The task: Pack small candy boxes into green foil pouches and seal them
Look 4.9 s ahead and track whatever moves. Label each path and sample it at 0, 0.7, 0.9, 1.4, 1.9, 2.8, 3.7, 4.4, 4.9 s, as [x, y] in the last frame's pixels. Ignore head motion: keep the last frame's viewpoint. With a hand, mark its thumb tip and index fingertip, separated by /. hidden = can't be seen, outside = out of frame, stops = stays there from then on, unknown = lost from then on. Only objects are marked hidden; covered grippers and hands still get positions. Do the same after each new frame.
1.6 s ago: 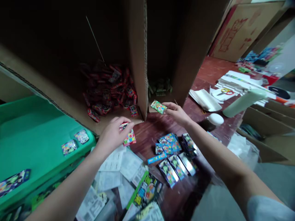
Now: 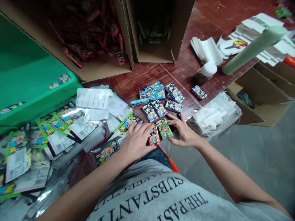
red candy box: [154, 136] [150, 136] [150, 139] [140, 146] [133, 135] hidden hidden hidden hidden
green candy box: [164, 129] [161, 134] [161, 137] [151, 141] [145, 137] [133, 151] hidden hidden hidden
green foil pouch: [109, 152] [124, 145] [122, 150] [114, 160] [98, 160] [109, 165] [82, 144] [74, 163] [67, 179]
left hand: [156, 145]/[155, 126] [129, 156]/[124, 133] [126, 159]/[124, 137] [119, 169]/[117, 145] [108, 167]/[98, 147] [114, 173]/[111, 150] unknown
right hand: [169, 140]/[167, 126] [158, 147]/[148, 126] [156, 150]/[145, 130] [149, 157]/[135, 133] [137, 147]/[134, 124] [140, 161]/[129, 141] [103, 136]/[105, 131] [73, 127]/[71, 120] [80, 138]/[91, 137]

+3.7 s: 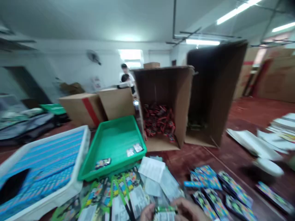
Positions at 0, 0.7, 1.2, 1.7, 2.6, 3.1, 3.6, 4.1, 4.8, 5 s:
green foil pouch: [165, 215] outside outside outside outside outside outside outside outside outside
white sticker sheet: [152, 168] [152, 168] [152, 168] [152, 168] [154, 172] [151, 175] [149, 166] stops
right hand: [173, 215]/[170, 208] [144, 190]/[143, 182] [157, 208]/[160, 210] [162, 196]/[161, 193] [161, 161]/[163, 162] [161, 158]/[161, 158] [160, 162]/[160, 150] [166, 188]/[163, 171] [166, 210]/[162, 179] [167, 209]/[159, 180]

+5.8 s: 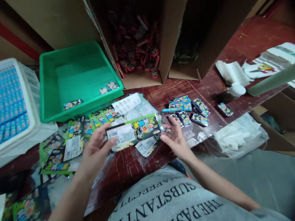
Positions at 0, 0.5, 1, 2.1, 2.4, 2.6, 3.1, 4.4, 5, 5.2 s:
green foil pouch: [134, 132] [152, 156] [151, 162] [155, 163] [144, 174] [105, 187] outside hidden outside outside
green foil pouch: hidden hidden hidden hidden hidden hidden hidden [99, 149] [137, 149] [138, 145]
left hand: [118, 140]/[112, 127] [144, 145]/[139, 133] [140, 139]/[139, 134] [149, 144]/[148, 143] [141, 150]/[143, 147] [128, 174]/[105, 155] [39, 214]/[16, 213] unknown
right hand: [163, 134]/[173, 116] [158, 138]/[167, 121] [156, 139]/[165, 115] [155, 142]/[156, 140] [153, 146]/[151, 143] [121, 150]/[122, 145] [96, 183]/[79, 188] [105, 141]/[102, 132] [138, 134]/[139, 134] [142, 132]/[142, 133]

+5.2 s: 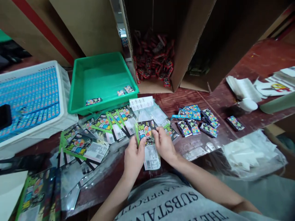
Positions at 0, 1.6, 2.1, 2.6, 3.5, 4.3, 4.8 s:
green foil pouch: [148, 144] [149, 135] [149, 135] [151, 139] [162, 142] [165, 146] [163, 149]
blue candy box: hidden [172, 124] [185, 145] [173, 142] [184, 147] hidden hidden
dark purple candy box: [94, 101] hidden [172, 146] [166, 135] [190, 153] [181, 152] [175, 154]
right hand: [153, 132]/[152, 134] [174, 118]/[173, 119] [189, 143]/[185, 137] [172, 151]/[174, 128] [189, 161]/[183, 143] [189, 161]/[185, 141] [182, 157]/[178, 137]

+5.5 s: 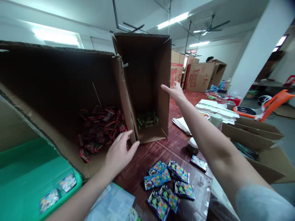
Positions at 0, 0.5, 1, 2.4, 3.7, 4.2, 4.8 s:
narrow cardboard carton of green candy: [145, 87] [157, 83] [172, 73] [154, 121] stops
red candy box: hidden hidden hidden [132, 145] outside outside outside
green candy box: hidden hidden hidden [143, 147] outside outside outside
heap of green candy boxes: [147, 119] [148, 115] [152, 131] [159, 140] stops
left hand: [137, 143]/[133, 134] [142, 128]/[135, 126] [142, 123]/[139, 121] [136, 149]/[129, 140] outside/[181, 218] outside outside
right hand: [163, 88]/[172, 83] [181, 94]/[178, 94] [192, 100]/[188, 99] [142, 152]/[145, 147] outside/[187, 213] outside outside

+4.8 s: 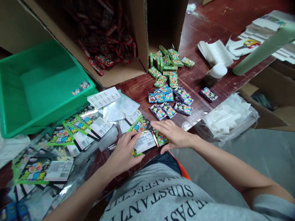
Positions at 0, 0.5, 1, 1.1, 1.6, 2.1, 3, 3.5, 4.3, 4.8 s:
white sticker sheet: [104, 98] [104, 98] [104, 98] [104, 98] [104, 98] [104, 98] [102, 99] [119, 111] [127, 116] [112, 112]
green foil pouch: [138, 144] [138, 145] [139, 151] [138, 151] [130, 150] [128, 148] [125, 147] [121, 143] stops
left hand: [141, 153]/[144, 133] [141, 154]/[143, 133] [139, 138]/[129, 122] [134, 138]/[130, 126] [118, 130]/[119, 123] [119, 127]/[120, 127] [116, 128]/[119, 129] [107, 128]/[102, 124] [111, 125]/[115, 119] [107, 124]/[110, 125]
right hand: [162, 152]/[152, 125] [164, 145]/[154, 131] [149, 131]/[146, 122] [146, 132]/[143, 126] [135, 130]/[134, 126] [126, 124]/[130, 124] [103, 103]/[102, 98] [105, 105]/[111, 104] [113, 100]/[116, 102] [105, 117]/[101, 94]

